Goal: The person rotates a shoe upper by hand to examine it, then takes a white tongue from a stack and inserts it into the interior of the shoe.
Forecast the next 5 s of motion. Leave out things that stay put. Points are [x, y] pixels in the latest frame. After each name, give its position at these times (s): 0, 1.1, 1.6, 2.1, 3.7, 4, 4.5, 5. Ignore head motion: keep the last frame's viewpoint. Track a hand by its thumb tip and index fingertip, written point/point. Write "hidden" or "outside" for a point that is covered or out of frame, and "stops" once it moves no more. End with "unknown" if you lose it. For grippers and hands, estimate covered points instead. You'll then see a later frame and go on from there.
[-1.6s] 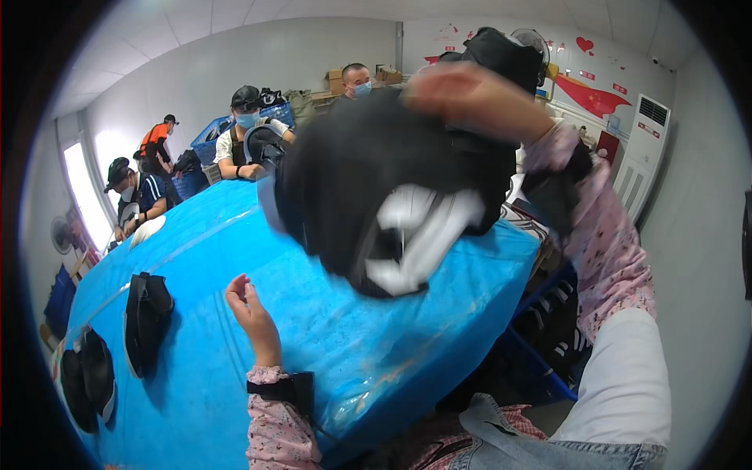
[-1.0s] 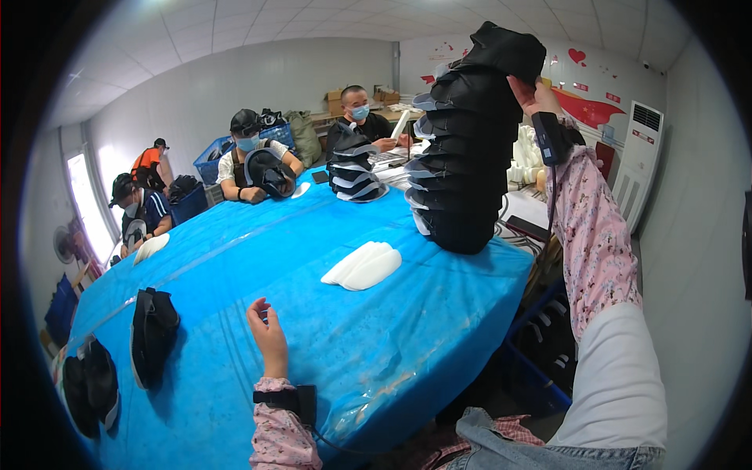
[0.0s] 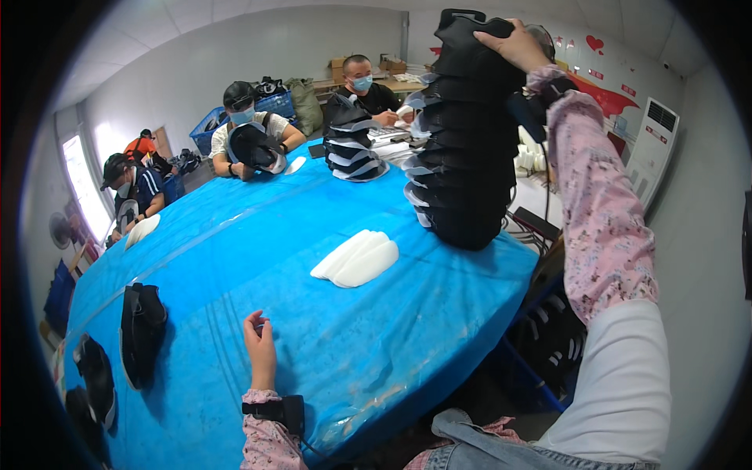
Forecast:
black shoe upper with grey edging: [472, 49] [254, 301] [445, 264] [572, 330] hidden hidden hidden hidden
tall stack of black shoe uppers: [465, 159] [359, 250] [536, 247] [618, 300] hidden hidden hidden hidden
left hand: [267, 322]/[260, 312] [245, 343]/[256, 331] [379, 346]/[375, 325] [551, 388]/[542, 383] unknown
right hand: [474, 37]/[506, 21] [462, 203]/[452, 210] [672, 227]/[664, 218] [693, 273]/[688, 281] [439, 368]/[435, 353] [438, 362]/[435, 351] [442, 361]/[441, 354] [449, 352]/[447, 347]

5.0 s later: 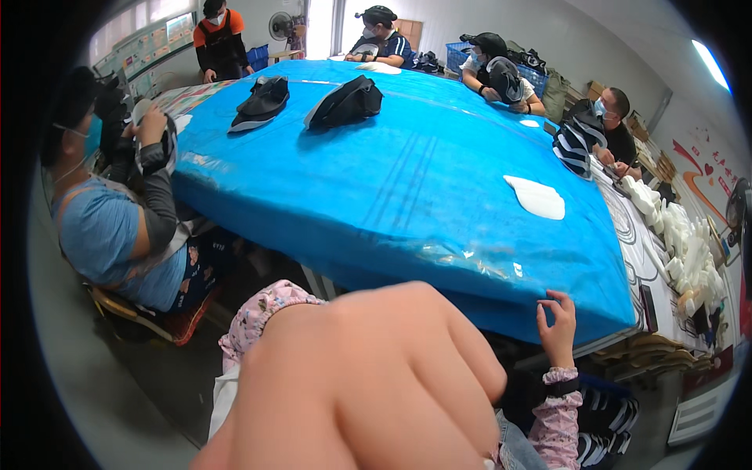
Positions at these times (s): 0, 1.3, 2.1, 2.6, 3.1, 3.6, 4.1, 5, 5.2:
black shoe upper with grey edging: [345, 103] [348, 110] [450, 181] [465, 197] [468, 194] [465, 208] [466, 173] [454, 202] [467, 192]
left hand: outside [329, 123]/[325, 115] [402, 140]/[415, 152] [438, 155]/[441, 153] [440, 154]/[441, 147] [440, 139]/[455, 158] [432, 124]/[433, 110] [432, 177]/[431, 187] [431, 151]/[444, 165]
right hand: [543, 310]/[545, 306] [494, 199]/[483, 204] [513, 194]/[495, 192] [517, 196]/[502, 206] [519, 193]/[505, 187] [522, 161]/[505, 165] [495, 131]/[492, 112] [508, 196]/[505, 195] [519, 186]/[496, 189]

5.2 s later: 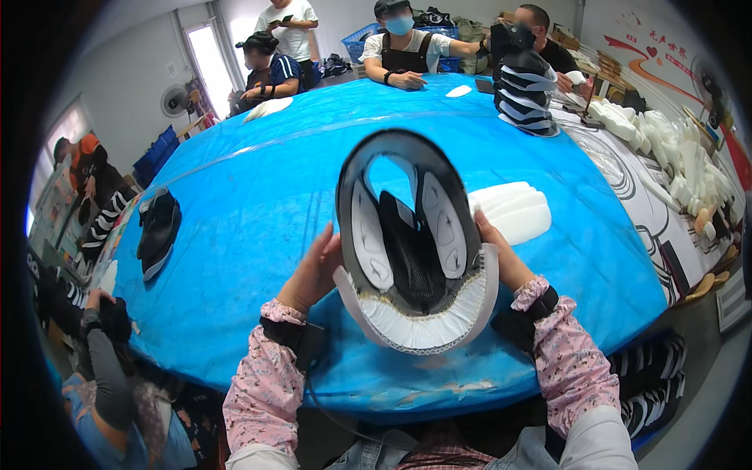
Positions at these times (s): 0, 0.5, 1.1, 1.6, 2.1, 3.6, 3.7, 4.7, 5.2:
black shoe upper with grey edging: [411, 241] [403, 246] [390, 213] [386, 214] [390, 213] [418, 193] [418, 193] [411, 206] [408, 207]
left hand: [333, 228]/[364, 228] [357, 247]/[357, 218] [346, 237]/[332, 211] [343, 229]/[329, 219] [365, 235]/[349, 215] [396, 235]/[400, 223] [395, 235]/[398, 222] [389, 226]/[392, 215] [394, 231]/[388, 216]
right hand: [477, 213]/[446, 223] [444, 233]/[410, 249] [447, 246]/[456, 227] [454, 223]/[450, 228] [467, 215]/[459, 215] [428, 273]/[417, 219] [428, 273]/[419, 218] [429, 270]/[443, 217] [428, 274]/[440, 217]

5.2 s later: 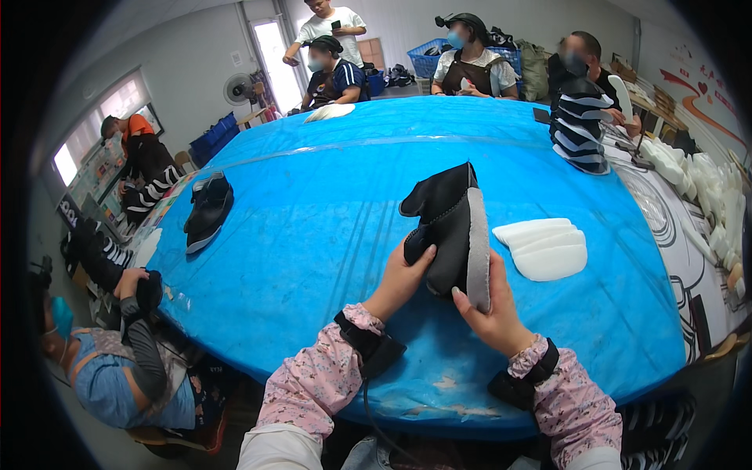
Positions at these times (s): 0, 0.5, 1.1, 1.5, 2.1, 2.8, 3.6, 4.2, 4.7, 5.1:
black shoe upper with grey edging: [450, 229] [449, 230] [449, 233] [426, 227] [432, 242] [401, 298] [432, 225] [462, 204] [486, 213] [473, 205]
left hand: [434, 250]/[431, 234] [430, 246]/[430, 236] [429, 246]/[432, 239] [388, 229]/[398, 219] [369, 215]/[388, 206] [386, 226]/[396, 218] [391, 232]/[403, 229] [403, 234]/[411, 222] [423, 248]/[417, 211] [412, 239]/[415, 213]
right hand: [458, 296]/[479, 243] [452, 300]/[479, 239] [453, 299]/[479, 240] [504, 271]/[492, 230] [555, 217]/[512, 215] [493, 276]/[478, 246] [532, 227]/[504, 229] [504, 246]/[488, 234] [487, 260]/[491, 243] [486, 262]/[489, 245]

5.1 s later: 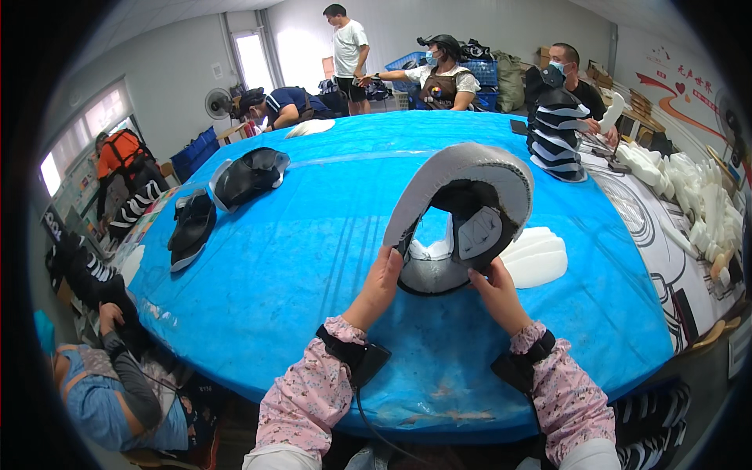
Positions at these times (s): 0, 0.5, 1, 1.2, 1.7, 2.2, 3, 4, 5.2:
black shoe upper with grey edging: [456, 219] [469, 220] [467, 217] [465, 217] [465, 217] [413, 204] [389, 199] [334, 212] [327, 221]
stack of white shoe tongues: [536, 256] [536, 256] [536, 256] [536, 256] [536, 256] [536, 256] [514, 255] hidden hidden
left hand: [398, 254]/[399, 228] [405, 253]/[408, 225] [402, 251]/[408, 229] [402, 251]/[408, 229] [403, 252]/[408, 228] [357, 239]/[367, 224] [342, 230]/[358, 220] [305, 237]/[314, 228] [298, 245]/[308, 237]
right hand: [470, 272]/[472, 256] [473, 273]/[476, 257] [473, 273]/[475, 258] [472, 273]/[475, 257] [472, 273]/[474, 257] [482, 266]/[461, 255] [520, 254]/[541, 237] unknown

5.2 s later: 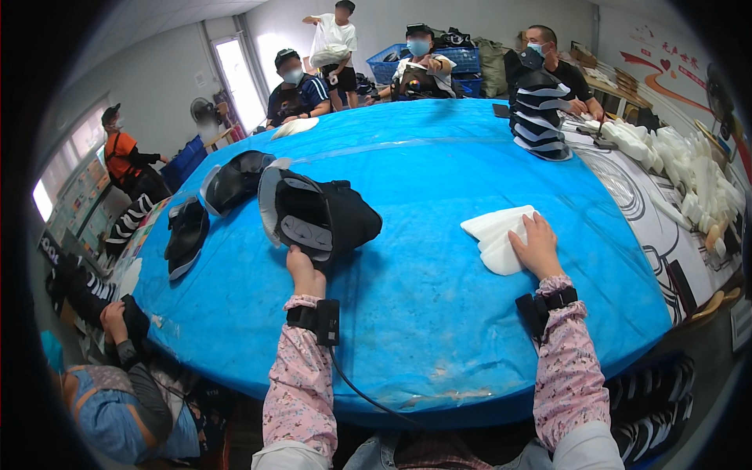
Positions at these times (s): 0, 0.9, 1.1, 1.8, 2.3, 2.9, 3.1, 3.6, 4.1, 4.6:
black shoe upper with grey edging: [317, 216] [261, 218] [280, 222] [277, 223] [274, 248] stops
left hand: [291, 242]/[300, 233] [271, 246]/[273, 237] [270, 247]/[274, 240] [278, 222]/[245, 216] [331, 222]/[338, 207] [418, 268]/[422, 260] [418, 271]/[419, 265] [417, 271]/[417, 267] [421, 273]/[422, 267] [424, 272]/[426, 265]

